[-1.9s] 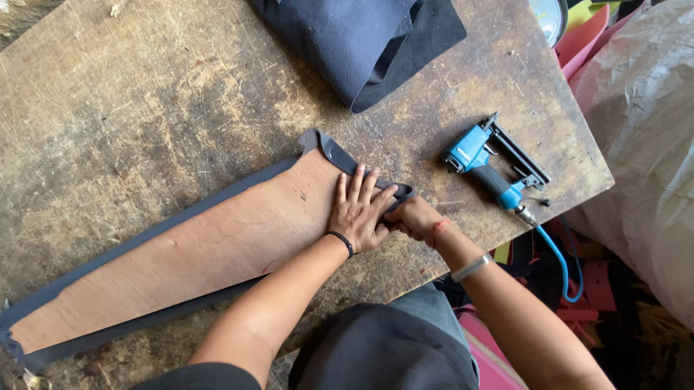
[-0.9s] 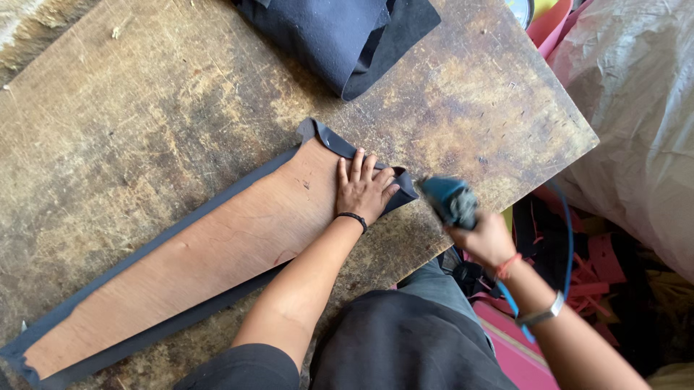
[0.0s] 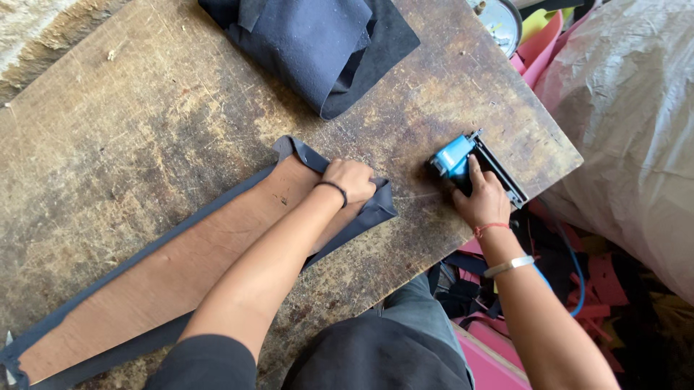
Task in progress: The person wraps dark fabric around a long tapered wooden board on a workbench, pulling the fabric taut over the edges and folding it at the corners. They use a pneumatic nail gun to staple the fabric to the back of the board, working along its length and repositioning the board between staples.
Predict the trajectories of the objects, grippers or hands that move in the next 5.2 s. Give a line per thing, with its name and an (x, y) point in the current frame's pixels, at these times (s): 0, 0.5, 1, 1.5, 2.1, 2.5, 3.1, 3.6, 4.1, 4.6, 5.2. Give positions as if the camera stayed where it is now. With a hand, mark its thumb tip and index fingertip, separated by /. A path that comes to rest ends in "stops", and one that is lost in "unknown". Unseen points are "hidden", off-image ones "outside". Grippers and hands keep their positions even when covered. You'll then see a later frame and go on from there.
tapered wooden board wrapped in dark fabric: (195, 265) (205, 256) (215, 250) (165, 262) (169, 263) (174, 259) (173, 247) (194, 249) (187, 254) (181, 245) (180, 238)
blue pneumatic staple gun: (473, 168) (475, 189) (475, 189) (470, 181) (402, 238) (413, 224) (432, 133) (432, 144) (432, 134) (384, 161) (357, 177)
left hand: (366, 187)/(368, 180) (379, 199)/(386, 200) (366, 223)/(372, 227) (350, 238)/(365, 231) (353, 231)/(360, 229) (349, 222)/(353, 224) (335, 158)/(323, 180) (352, 199)/(338, 220) (346, 192)/(346, 204) (339, 202)/(335, 211) (335, 202)/(332, 208)
right hand: (453, 192)/(472, 157) (380, 220)/(383, 215) (382, 227)/(382, 218) (449, 202)/(477, 173) (412, 257)/(426, 252) (415, 243)/(432, 242) (423, 157)/(422, 132) (367, 173)/(338, 200) (438, 165)/(442, 126) (391, 173)/(402, 156) (370, 187)/(380, 170)

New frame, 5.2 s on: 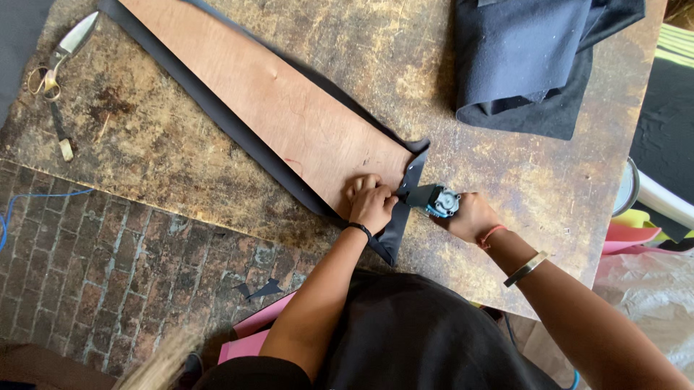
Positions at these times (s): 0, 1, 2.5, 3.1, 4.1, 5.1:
blue pneumatic staple gun: (436, 203) (507, 215) (524, 256) (529, 250) (430, 192) (499, 217)
left hand: (395, 199)/(387, 201) (388, 200)/(381, 193) (406, 184)/(416, 189) (396, 209)/(409, 200) (407, 207)/(416, 199) (384, 185)/(390, 185)
right hand: (433, 217)/(449, 214) (491, 227)/(516, 208) (410, 206)/(414, 202) (496, 256)/(528, 248) (426, 210)/(430, 224) (477, 240)/(501, 210)

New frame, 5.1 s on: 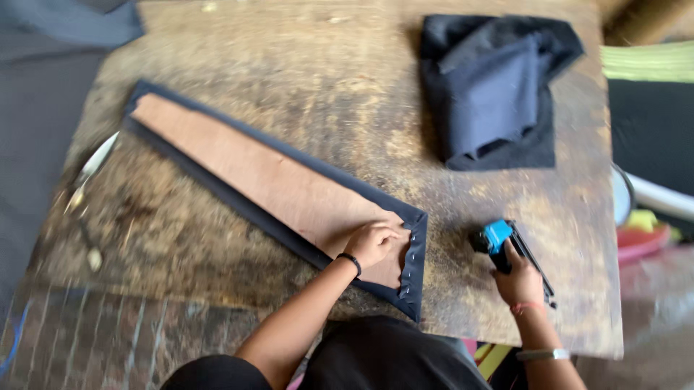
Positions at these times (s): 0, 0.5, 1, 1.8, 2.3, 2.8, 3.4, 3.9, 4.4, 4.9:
tapered wooden board wrapped in dark fabric: (282, 190) (281, 187) (281, 188) (327, 125) (295, 230) (295, 220) (284, 226) (291, 231) (279, 238) (287, 233)
blue pneumatic staple gun: (506, 249) (486, 252) (486, 252) (486, 252) (499, 254) (444, 275) (316, 261) (378, 271) (530, 273) (538, 287)
left hand: (391, 237)/(397, 236) (312, 276)/(304, 263) (285, 240)/(276, 237) (286, 121)/(286, 127) (299, 235)/(295, 220) (314, 249)/(305, 249) (318, 252)/(307, 245) (316, 257)/(306, 252) (378, 204)/(376, 191) (414, 197)/(404, 195)
right hand: (492, 273)/(507, 240) (432, 222)/(433, 211) (361, 215)/(378, 203) (313, 290)/(323, 278) (490, 273)/(524, 253) (451, 284)/(462, 278) (347, 268)/(368, 259) (394, 278)/(412, 278) (506, 281)/(538, 264) (441, 206)/(475, 196)

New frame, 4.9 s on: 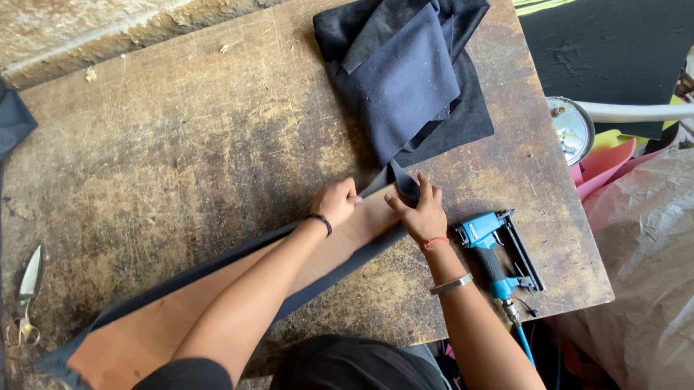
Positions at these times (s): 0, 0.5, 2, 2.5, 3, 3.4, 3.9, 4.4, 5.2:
tapered wooden board wrapped in dark fabric: (239, 284) (334, 313) (300, 312) (314, 316) (320, 326) (320, 327) (319, 322) (270, 301) (221, 301)
blue pneumatic staple gun: (497, 255) (497, 255) (497, 255) (510, 267) (478, 262) (467, 268) (470, 267) (444, 262) (374, 263)
left hand: (363, 195)/(352, 197) (429, 208)/(439, 215) (400, 204)/(408, 197) (410, 219)/(400, 205) (426, 232)/(413, 220) (421, 233)/(411, 220) (421, 236)/(408, 217) (292, 251)/(291, 240) (237, 280)/(230, 270)
right hand: (389, 199)/(421, 175) (423, 235)/(442, 222) (404, 215)/(398, 220) (450, 251)/(463, 248) (456, 266)/(467, 260) (442, 264)/(446, 271) (445, 264)/(450, 274) (441, 272)/(446, 268) (382, 269)/(395, 239)

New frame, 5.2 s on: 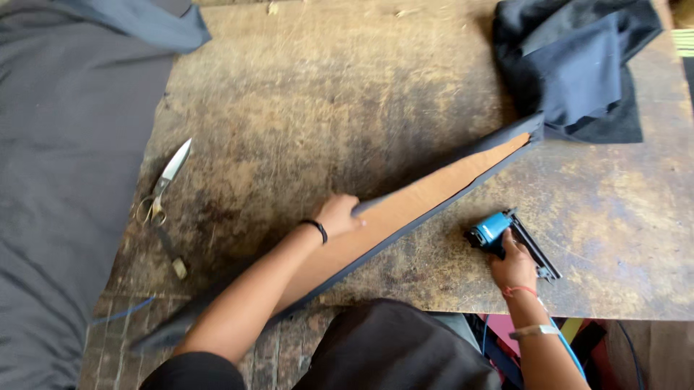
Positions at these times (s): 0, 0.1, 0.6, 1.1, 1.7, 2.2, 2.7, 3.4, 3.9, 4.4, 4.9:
tapered wooden board wrapped in dark fabric: (342, 241) (360, 237) (422, 254) (428, 240) (427, 237) (409, 236) (408, 233) (404, 230) (407, 235) (411, 241) (428, 211)
blue pneumatic staple gun: (505, 238) (506, 239) (529, 261) (529, 261) (529, 261) (529, 261) (519, 239) (560, 179) (559, 197) (585, 260) (585, 260)
left hand: (364, 224)/(356, 215) (371, 234)/(363, 230) (458, 228)/(448, 198) (493, 177)/(493, 167) (527, 177)/(528, 149) (500, 181)/(506, 146) (490, 182)/(509, 146) (480, 179)/(506, 140) (477, 185)/(503, 147) (432, 241)/(441, 193) (462, 189)/(468, 143)
right hand: (488, 255)/(507, 229) (488, 250)/(505, 230) (513, 187)/(495, 189) (516, 190)/(499, 188) (515, 192)/(502, 188) (492, 190)/(481, 197) (493, 264)/(513, 249) (529, 193)/(534, 192) (526, 210)/(539, 212) (495, 254)/(501, 247) (475, 206)/(466, 205)

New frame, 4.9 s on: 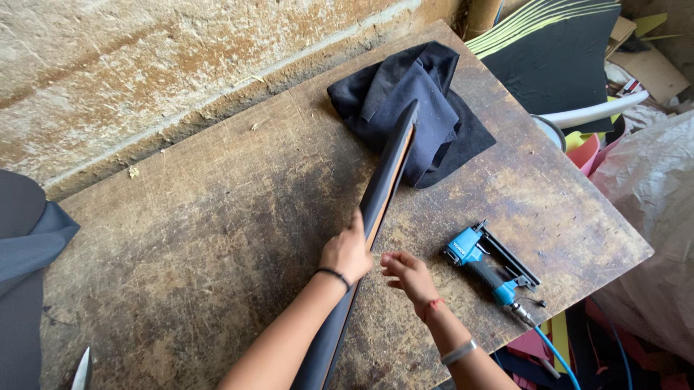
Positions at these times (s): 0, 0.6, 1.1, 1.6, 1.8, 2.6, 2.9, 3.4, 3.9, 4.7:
tapered wooden board wrapped in dark fabric: (347, 287) (374, 264) (375, 256) (365, 258) (366, 258) (358, 257) (357, 259) (363, 262) (375, 267) (361, 261)
blue pneumatic staple gun: (490, 265) (490, 265) (490, 265) (490, 265) (490, 270) (428, 167) (418, 185) (455, 227) (455, 227) (447, 220)
left hand: (366, 252)/(351, 208) (374, 205)/(377, 191) (411, 173)/(401, 147) (392, 194)/(386, 154) (392, 195)/(387, 154) (379, 197)/(375, 159) (375, 200)/(376, 156) (401, 194)/(391, 152) (379, 232)/(371, 209) (375, 229)/(368, 185)
right hand: (386, 258)/(382, 259) (413, 168)/(402, 178) (409, 186)/(398, 188) (414, 224)/(419, 229) (454, 290)/(487, 263) (418, 181)/(427, 184) (414, 198)/(419, 198) (403, 225)/(409, 222) (405, 208)/(396, 219) (427, 234)/(449, 204)

